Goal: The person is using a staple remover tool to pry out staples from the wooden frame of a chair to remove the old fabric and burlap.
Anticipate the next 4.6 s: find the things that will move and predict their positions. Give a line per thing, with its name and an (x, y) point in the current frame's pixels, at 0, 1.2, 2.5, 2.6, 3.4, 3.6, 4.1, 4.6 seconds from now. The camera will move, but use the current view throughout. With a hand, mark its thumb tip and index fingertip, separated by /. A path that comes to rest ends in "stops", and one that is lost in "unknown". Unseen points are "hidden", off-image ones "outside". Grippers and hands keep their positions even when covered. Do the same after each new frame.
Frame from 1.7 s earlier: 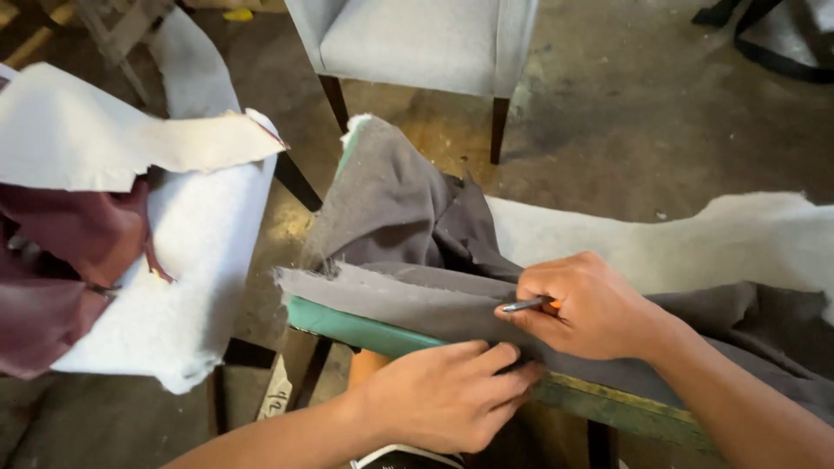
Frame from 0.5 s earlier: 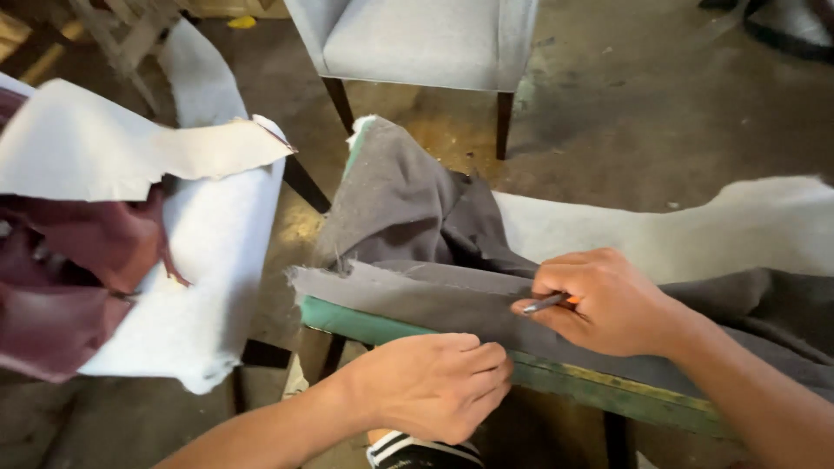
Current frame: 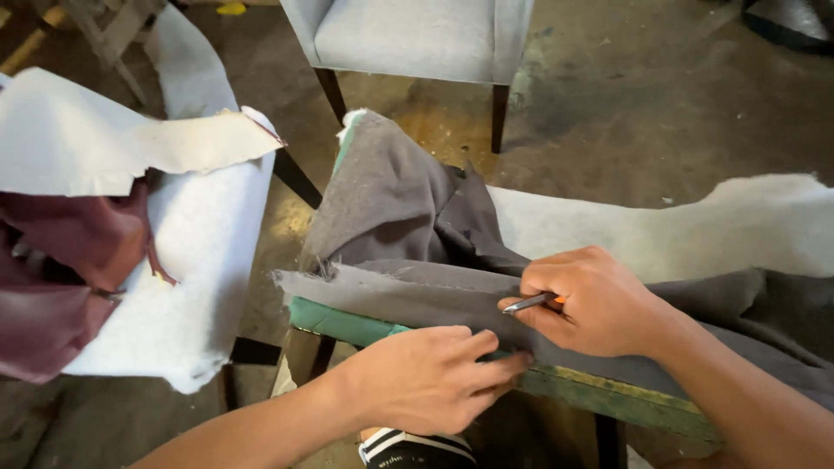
green rubbery strip: (358, 328) (333, 322) (335, 340) (307, 326) (328, 324) (326, 325) (320, 323) (316, 330)
left hand: (488, 384)/(488, 379) (461, 363)/(439, 376) (465, 405)/(465, 385) (476, 403)/(478, 372) (437, 376)/(451, 361) (443, 380)/(457, 361) (410, 380)/(417, 355) (427, 379)/(439, 354)

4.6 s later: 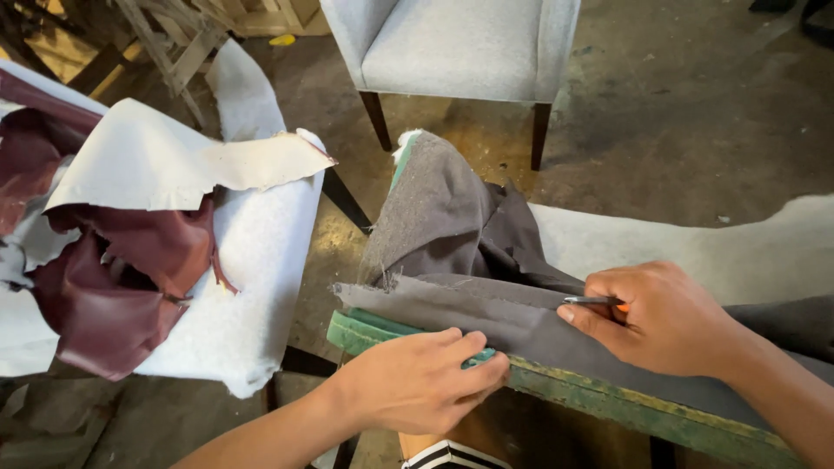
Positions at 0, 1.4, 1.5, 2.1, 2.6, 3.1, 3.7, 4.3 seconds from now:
green rubbery strip: (380, 334) (383, 334) (381, 332) (377, 333) (388, 325) (358, 311) (361, 323) (365, 318)
left hand: (490, 386)/(500, 363) (467, 387)/(477, 371) (472, 391)/(487, 370) (461, 388)/(470, 374) (427, 361)/(424, 360) (423, 357)/(427, 360) (437, 370)/(435, 358) (428, 366)/(440, 358)
right hand: (566, 312)/(627, 325) (571, 306)/(632, 318) (572, 306)/(635, 318) (570, 305)/(634, 318) (577, 311)/(634, 324) (583, 306)/(627, 323) (576, 302)/(629, 321) (577, 300)/(629, 318)

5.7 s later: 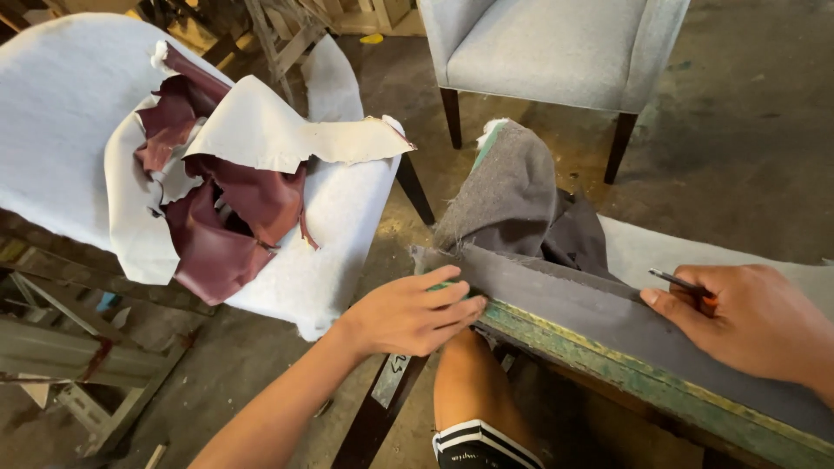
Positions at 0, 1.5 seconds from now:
left hand: (475, 314)/(477, 307) (453, 290)/(457, 294)

